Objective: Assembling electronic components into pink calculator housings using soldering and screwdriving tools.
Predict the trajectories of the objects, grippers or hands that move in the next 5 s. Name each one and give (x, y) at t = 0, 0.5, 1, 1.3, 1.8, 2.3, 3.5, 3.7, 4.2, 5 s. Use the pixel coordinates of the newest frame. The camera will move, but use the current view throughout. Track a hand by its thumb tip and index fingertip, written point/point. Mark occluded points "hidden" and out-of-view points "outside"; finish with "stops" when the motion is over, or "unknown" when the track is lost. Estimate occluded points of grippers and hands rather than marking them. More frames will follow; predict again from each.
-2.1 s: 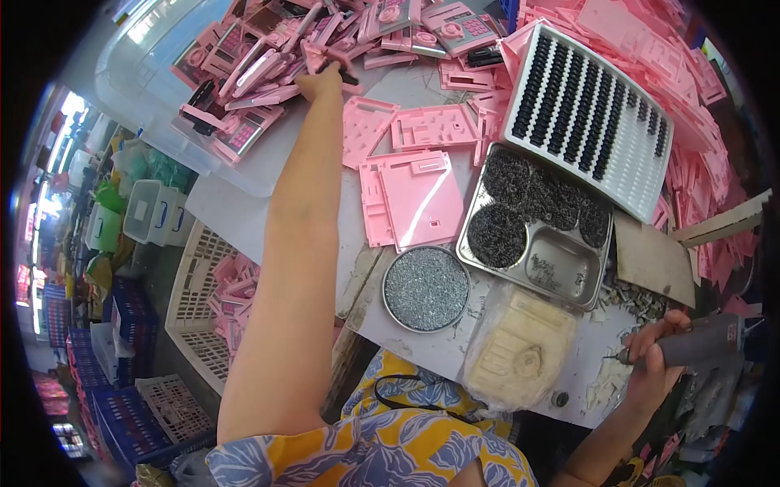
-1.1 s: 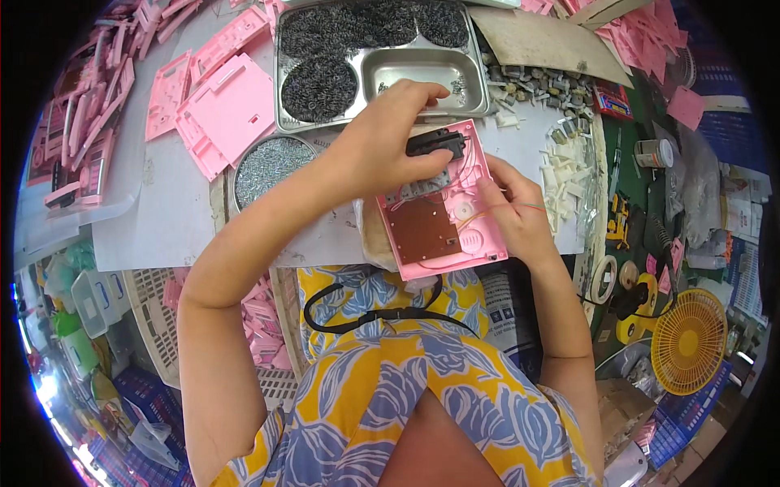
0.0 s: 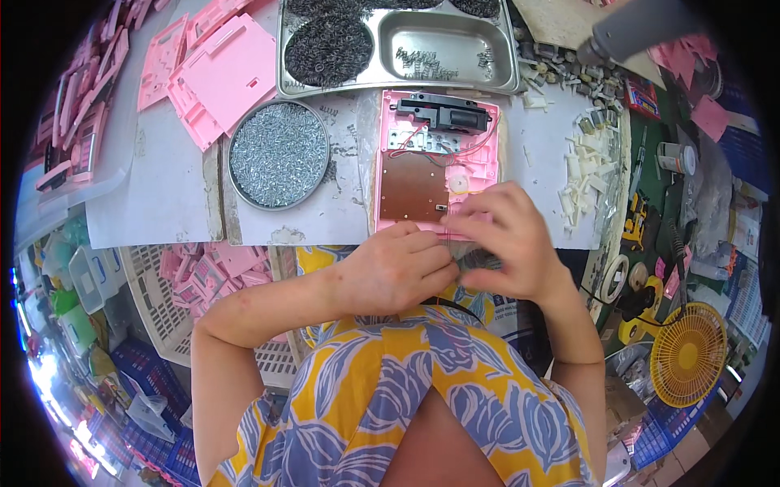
pink calculator housing with circuit board: (439, 164) (439, 163) (440, 165) (434, 166) (441, 172) (420, 167) (440, 169) stops
white plastic latch: hidden hidden hidden hidden hidden hidden hidden (534, 95) (587, 129) (498, 212)
left hand: (426, 286)/(451, 269) (366, 234)/(357, 232) (371, 276)/(372, 259) (387, 250)/(389, 234) (389, 254)/(392, 240) (394, 248)/(394, 236) (388, 216)/(389, 202) (435, 107)/(427, 99) (481, 43)/(478, 34) (441, 201)/(462, 207)
right hand: (454, 279)/(455, 225) (423, 255)/(411, 230) (395, 246)/(398, 232) (493, 120)/(495, 107) unknown

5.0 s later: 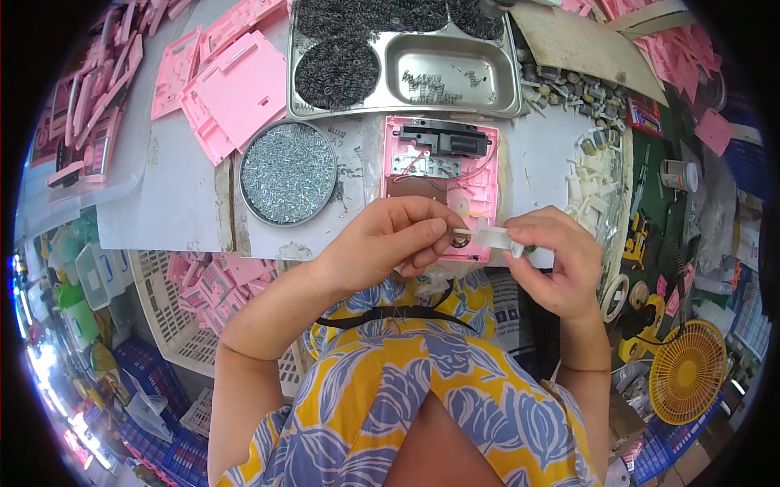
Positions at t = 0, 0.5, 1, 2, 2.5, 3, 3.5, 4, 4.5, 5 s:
white plastic latch: (494, 237) (573, 209) (486, 211) (472, 207) stops
small metal motor: hidden hidden hidden (571, 134) (557, 186) (612, 210) (542, 240) (533, 241) (487, 246) (482, 260)
left hand: (442, 224)/(462, 230) (473, 224)/(467, 212) (431, 242)/(435, 231) (459, 232)/(460, 207) (525, 206)/(527, 188) (607, 78)/(598, 64) (598, 107)/(609, 88) (454, 258)/(468, 250) (461, 266)/(465, 229) (458, 262)/(461, 247)
right hand: (505, 249)/(508, 233) (568, 228)/(569, 204) (502, 221)/(502, 204) (567, 147)/(571, 133) (547, 200)/(554, 173) (598, 224)/(615, 191) (545, 256)/(544, 226) (535, 260)/(532, 228) (482, 268)/(476, 224) (472, 276)/(482, 241)

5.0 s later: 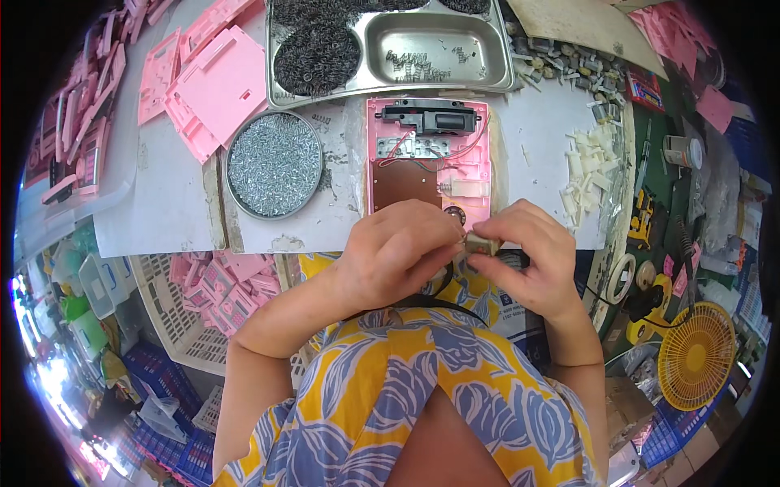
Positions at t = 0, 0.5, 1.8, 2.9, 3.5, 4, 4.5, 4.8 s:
small metal motor: (480, 243) (484, 238) (472, 155) hidden hidden hidden (477, 154) (477, 154)
black soldering iron: (711, 241) (711, 241) (711, 241) (711, 241) (711, 241) (711, 241) (711, 241) (696, 301)
left hand: (455, 246)/(457, 231) (457, 242)/(460, 220) (423, 157)/(420, 147) (431, 169)/(435, 152) (418, 187)/(423, 177) (448, 183)/(455, 147) (453, 171)/(456, 170) (469, 170)/(466, 164)
right hand: (471, 261)/(479, 223) (485, 249)/(493, 228) (477, 170)/(480, 146) (468, 168)/(472, 156) (445, 165)/(446, 151) (467, 171)/(472, 160) (674, 251)/(672, 257) (693, 286)/(686, 289)

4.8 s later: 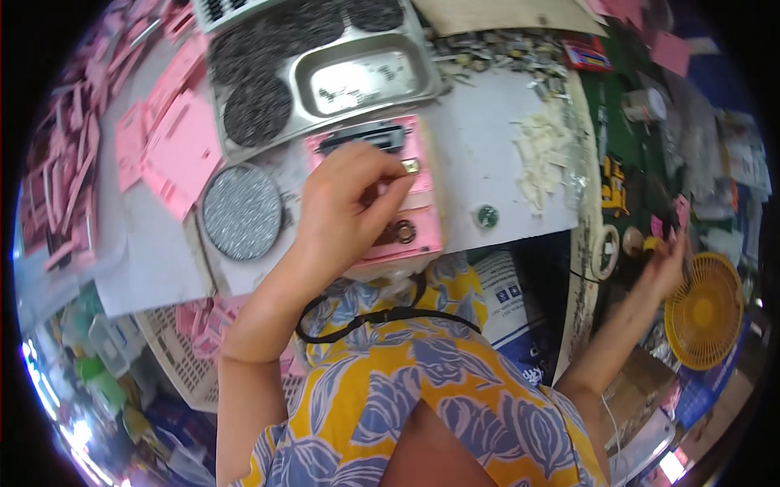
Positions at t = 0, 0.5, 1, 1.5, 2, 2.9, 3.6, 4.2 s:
black soldering iron: (686, 250) (569, 186) (423, 153) (513, 201) (495, 216) (511, 221) (507, 215) (490, 206)
left hand: (401, 184)/(396, 180) (395, 181)/(396, 174) (386, 196)/(390, 190) (400, 183)/(396, 174) (401, 183)/(396, 175) (403, 180)/(397, 176) (404, 180)/(400, 171) (407, 169)/(401, 166)
right hand: (685, 234)/(679, 240) (578, 209)/(584, 179) (402, 190)/(416, 128) (498, 215)/(513, 186) (486, 227)/(496, 203) (503, 232)/(514, 207) (500, 226)/(511, 200) (483, 218)/(492, 194)

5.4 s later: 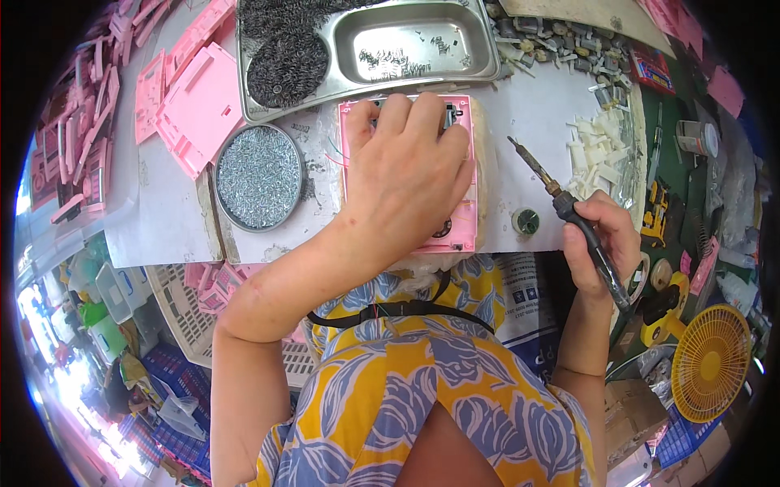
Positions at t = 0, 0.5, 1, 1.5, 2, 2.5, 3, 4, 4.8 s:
black soldering iron: (576, 222) (584, 209) (460, 106) (537, 135) (541, 197) (512, 199) (511, 199) (515, 191) (514, 189)
left hand: (462, 170)/(449, 149) (364, 167)/(361, 154) (414, 157)/(412, 150) (407, 125)/(407, 128) (408, 151)/(398, 148) (403, 145)/(394, 142) stops
right hand: (562, 226)/(581, 203) (568, 213)/(586, 187) (425, 144)/(420, 67) (479, 142)/(499, 71) (523, 204)/(537, 164) (496, 210)/(501, 176) (495, 208)/(495, 184) (493, 199)/(488, 170) (494, 197)/(489, 168)

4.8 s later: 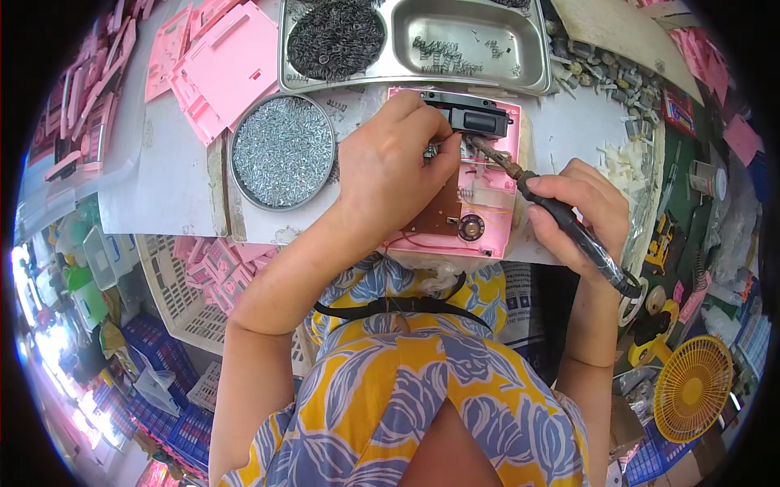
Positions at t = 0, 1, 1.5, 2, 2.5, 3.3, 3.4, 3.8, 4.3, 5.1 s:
black soldering iron: (555, 205) (617, 238) (618, 219) (528, 185) (609, 267) (563, 275) (566, 277) (595, 280) (573, 281) (562, 281)
left hand: (450, 138)/(437, 137) (463, 178)/(458, 158) (474, 208)/(474, 200) (473, 205)/(470, 196) (470, 213)/(478, 205) (471, 217)/(473, 209) (471, 217)/(473, 209) (469, 215)/(485, 208) (470, 220)/(478, 212) (469, 222)/(480, 214)
right hand: (532, 208)/(536, 181) (601, 241)/(617, 216) (582, 243)/(610, 204) (500, 200)/(512, 151) (583, 265)/(599, 238) (542, 279)/(546, 254) (547, 282)/(552, 255) (578, 285)/(587, 259) (555, 287)/(560, 262) (542, 286)/(547, 263)

